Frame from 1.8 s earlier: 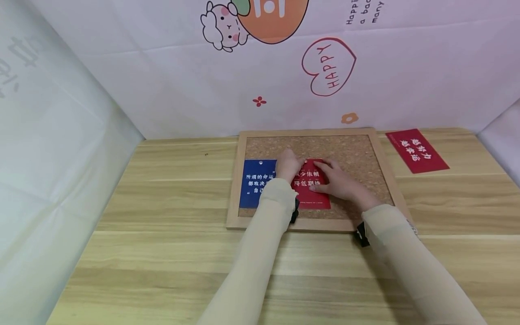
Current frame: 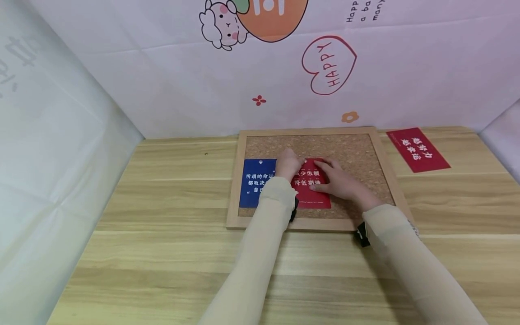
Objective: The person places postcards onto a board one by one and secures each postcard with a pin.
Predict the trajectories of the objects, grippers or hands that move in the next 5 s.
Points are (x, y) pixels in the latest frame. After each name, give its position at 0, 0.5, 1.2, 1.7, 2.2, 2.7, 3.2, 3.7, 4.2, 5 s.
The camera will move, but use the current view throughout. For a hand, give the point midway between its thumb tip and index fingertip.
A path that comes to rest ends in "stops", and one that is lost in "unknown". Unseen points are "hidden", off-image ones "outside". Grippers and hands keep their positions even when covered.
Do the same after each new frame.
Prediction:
left hand: (308, 164) (309, 163) (309, 162) (308, 162) (308, 163) (307, 162) (310, 162) (311, 160) (309, 157) (280, 145)

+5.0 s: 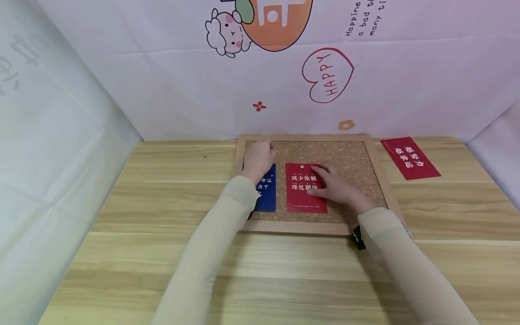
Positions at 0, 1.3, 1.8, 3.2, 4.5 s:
left hand: (279, 149) (250, 156) stops

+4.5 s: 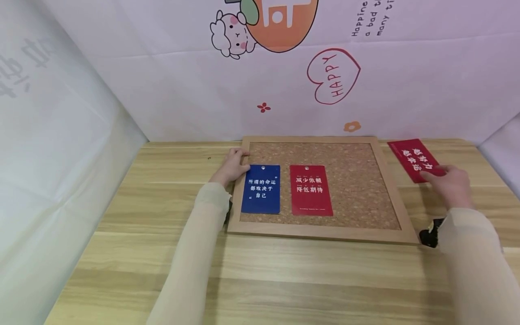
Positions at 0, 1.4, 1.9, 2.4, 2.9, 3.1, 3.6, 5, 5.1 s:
red postcard with large white characters: (417, 160) (417, 161) (416, 162) (417, 164) (418, 167) (422, 169) (427, 173) (429, 168) (428, 167)
right hand: (439, 169) (433, 172) (435, 174) (435, 176) (439, 177) (440, 179) (448, 180) (448, 160) (448, 159)

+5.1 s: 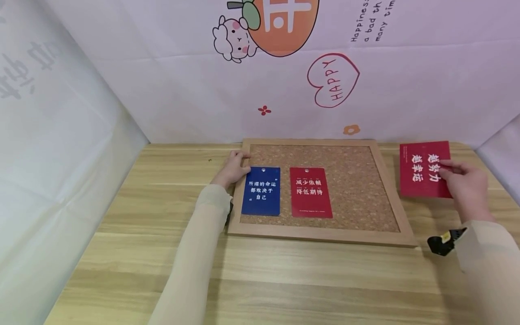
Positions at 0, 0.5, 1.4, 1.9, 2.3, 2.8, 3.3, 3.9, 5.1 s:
red postcard with large white characters: (426, 170) (420, 166) (388, 174) (374, 178) (365, 183) (363, 188) (362, 190) stops
right hand: (446, 162) (435, 159) (403, 165) (389, 170) (378, 178) (376, 181) (375, 183) (376, 185) (375, 187)

